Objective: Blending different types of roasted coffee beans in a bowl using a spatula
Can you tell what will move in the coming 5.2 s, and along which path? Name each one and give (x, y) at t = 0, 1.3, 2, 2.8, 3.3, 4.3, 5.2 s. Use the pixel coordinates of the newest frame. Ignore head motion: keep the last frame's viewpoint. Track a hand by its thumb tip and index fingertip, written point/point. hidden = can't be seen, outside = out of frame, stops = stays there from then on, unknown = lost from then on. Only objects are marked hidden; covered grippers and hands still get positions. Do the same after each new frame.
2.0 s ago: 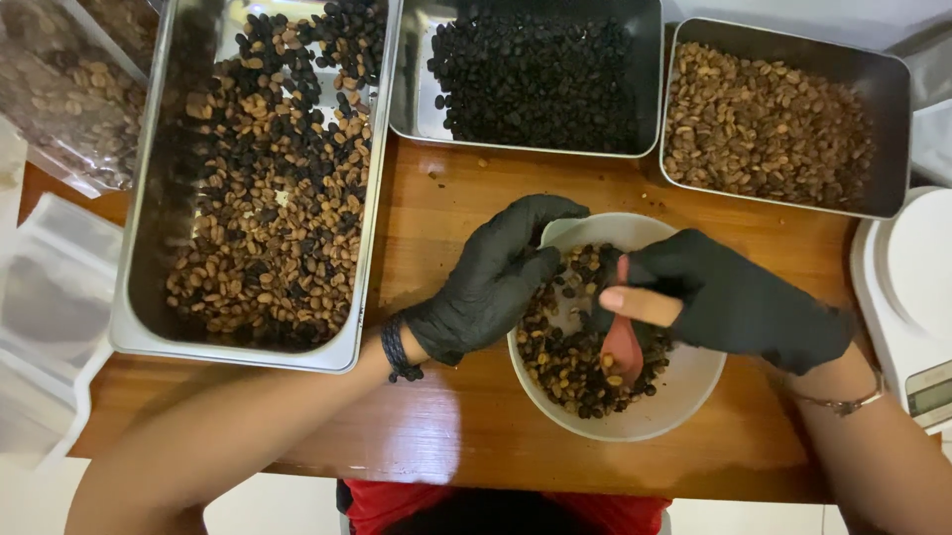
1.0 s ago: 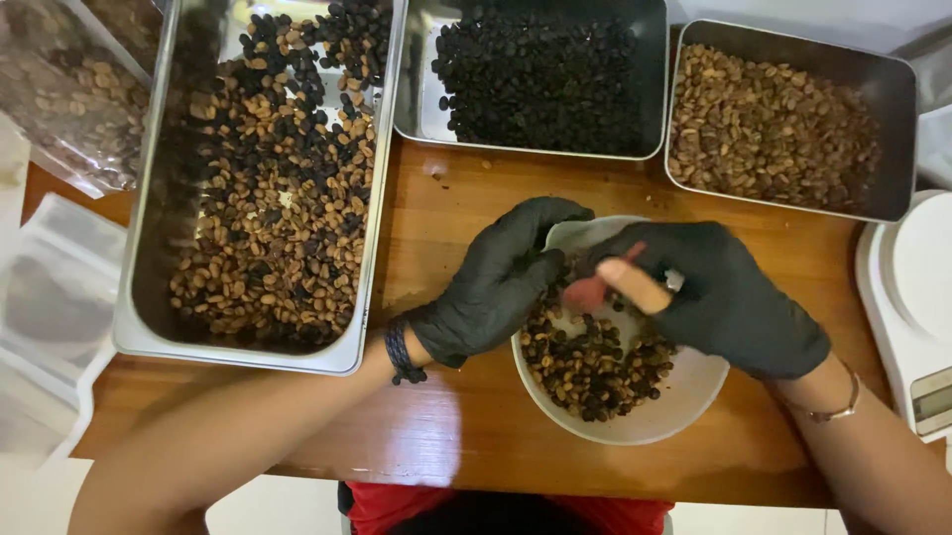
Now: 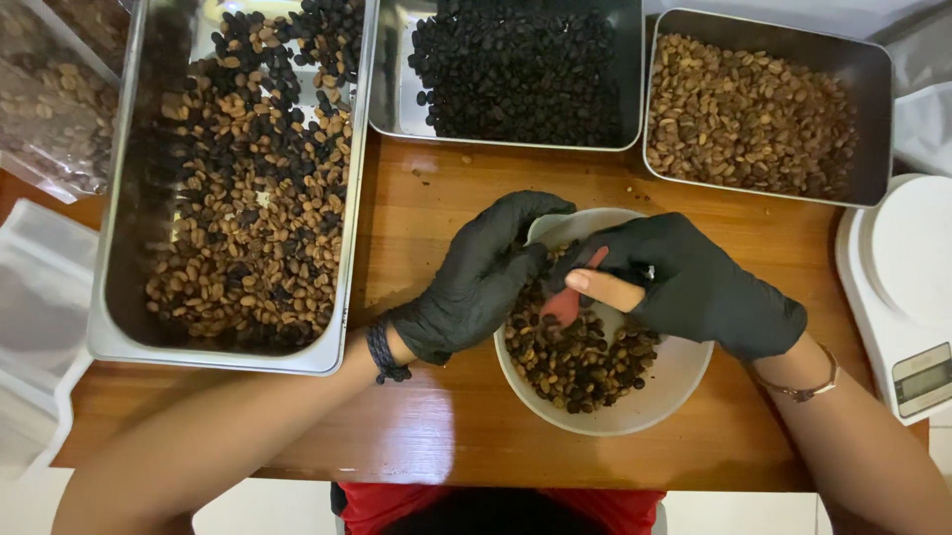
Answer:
small red plastic spoon: (570, 296) (577, 326) (589, 301) (585, 270) (585, 284) (587, 314) (585, 320)
right hand: (569, 278)/(580, 296) (571, 316)/(577, 328) (578, 270)/(635, 295) (567, 285)/(626, 298) (563, 287)/(615, 304) (570, 289)/(605, 315) (567, 299)/(601, 319)

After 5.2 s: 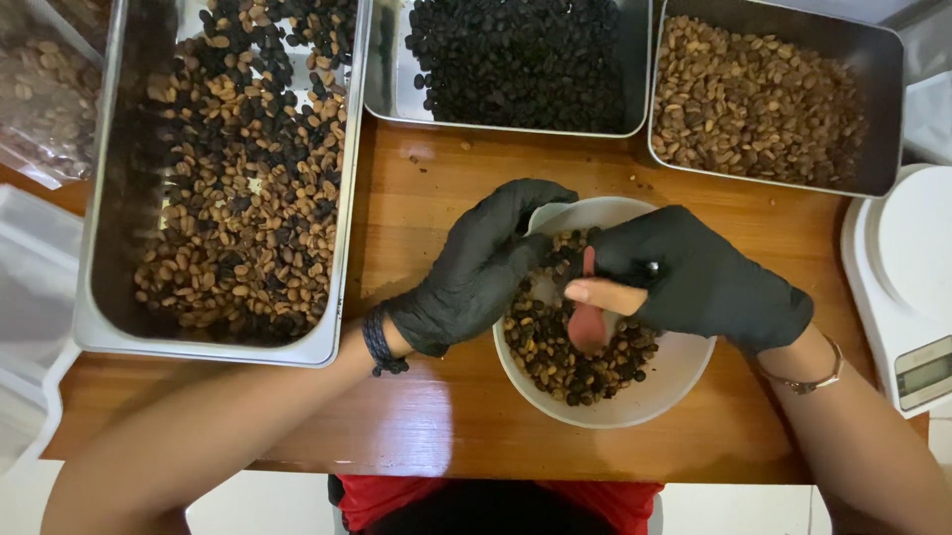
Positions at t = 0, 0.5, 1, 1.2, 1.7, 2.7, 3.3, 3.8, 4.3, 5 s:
small red plastic spoon: (586, 312) (576, 321) (569, 321) (570, 327) (579, 284) (572, 308) (571, 330) (568, 326) stops
right hand: (568, 290)/(603, 312) (565, 307)/(579, 314) (565, 309)/(573, 309) (566, 317)/(564, 310) (572, 262)/(595, 280) (566, 289)/(601, 302) (569, 312)/(597, 324) (567, 318)/(554, 328) (571, 316)/(550, 317) (573, 309)/(566, 302)

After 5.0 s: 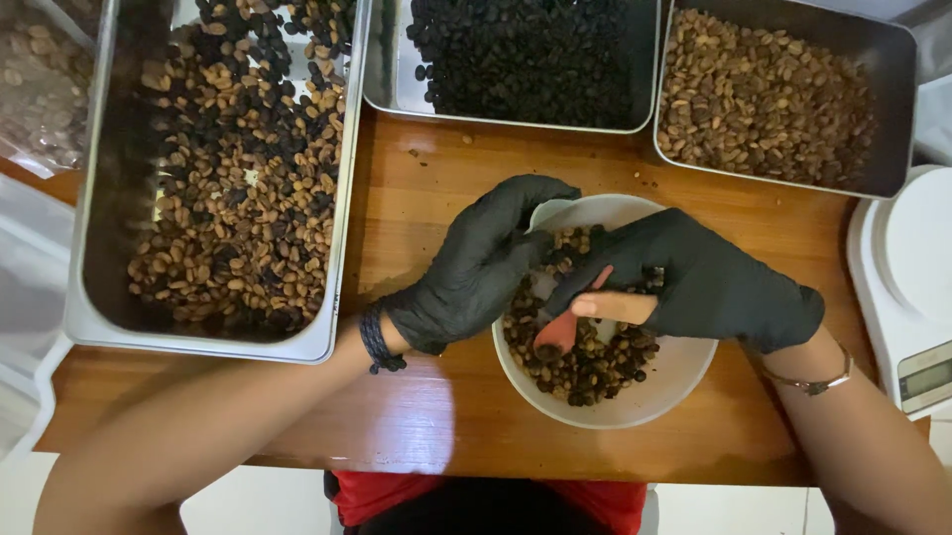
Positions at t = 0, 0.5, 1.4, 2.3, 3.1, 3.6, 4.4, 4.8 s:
small red plastic spoon: (565, 324) (563, 325) (569, 348) (590, 360) (579, 320) (571, 320) (572, 328) (565, 332)
right hand: (575, 309)/(567, 301) (575, 311)/(559, 310) (580, 336)/(560, 338) (583, 342)/(610, 351) (576, 296)/(585, 316) (572, 300)/(607, 313) (576, 310)/(563, 324) (573, 316)/(563, 321)

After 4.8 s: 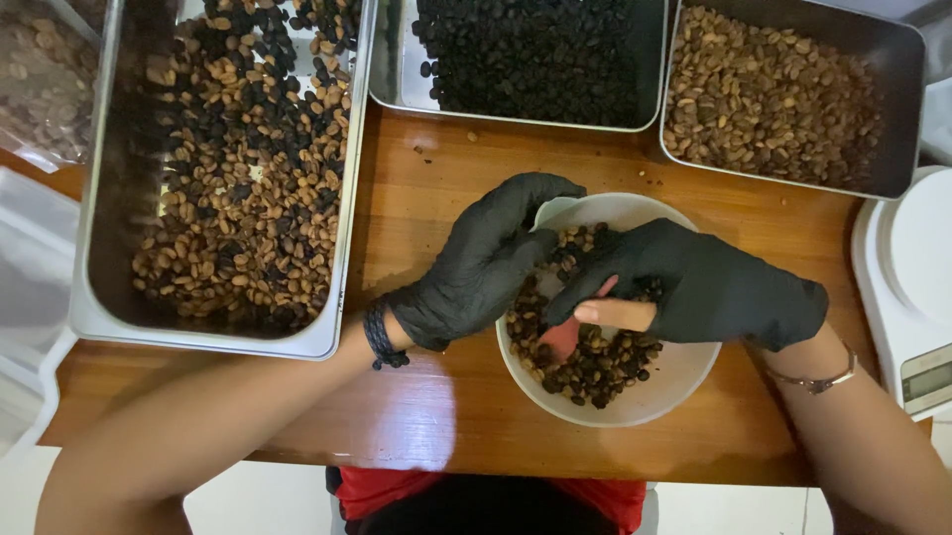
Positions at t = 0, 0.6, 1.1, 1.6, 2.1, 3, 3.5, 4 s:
small red plastic spoon: (568, 330) (569, 312) (572, 299) (571, 315) (606, 269) (595, 271) (584, 272) (589, 291)
right hand: (577, 314)/(567, 318) (577, 296)/(566, 305) (576, 282)/(582, 295) (579, 299)/(569, 306) (621, 231)/(597, 233) (594, 236)/(607, 279) (576, 253)/(579, 271) (581, 256)/(629, 286)

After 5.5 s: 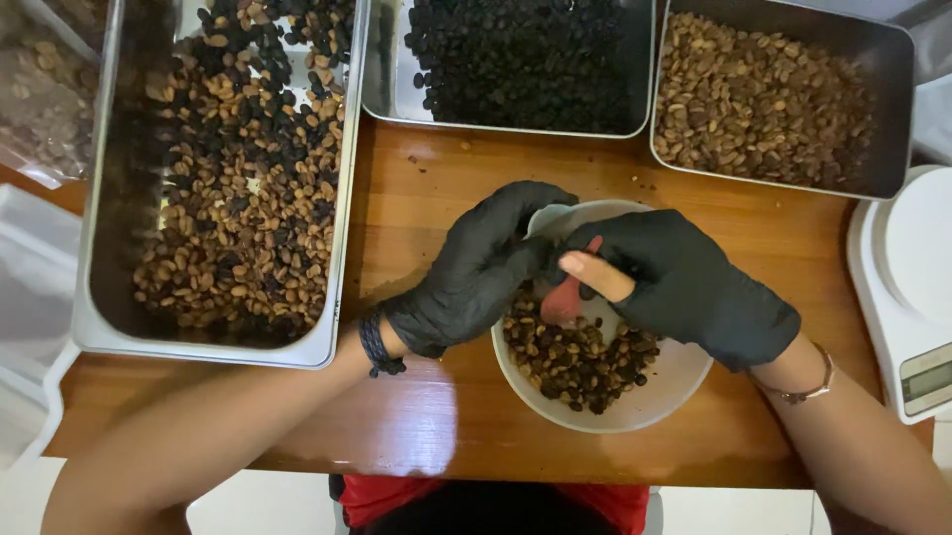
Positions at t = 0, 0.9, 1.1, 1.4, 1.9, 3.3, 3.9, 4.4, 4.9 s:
small red plastic spoon: (568, 291) (570, 301) (571, 301) (572, 304) (575, 313) (592, 286) (588, 305) (578, 325) (586, 315)
right hand: (568, 260)/(614, 293) (564, 275)/(599, 294) (564, 268)/(632, 293) (565, 272)/(626, 295) (569, 277)/(641, 301) (586, 266)/(644, 297) (581, 282)/(606, 309) (576, 314)/(566, 331) (582, 296)/(587, 310)

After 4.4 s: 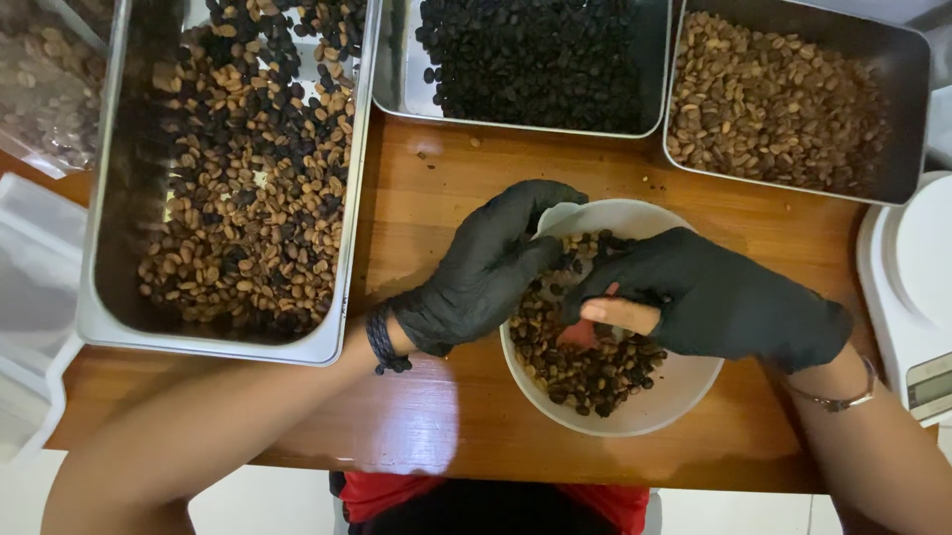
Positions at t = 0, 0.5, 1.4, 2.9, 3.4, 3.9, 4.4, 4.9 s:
small red plastic spoon: (585, 325) (593, 315) (806, 102) hidden (835, 129) (590, 294) (588, 327) (614, 289)
right hand: (583, 314)/(572, 331) (590, 296)/(594, 310) (883, 85)/(884, 66) unknown

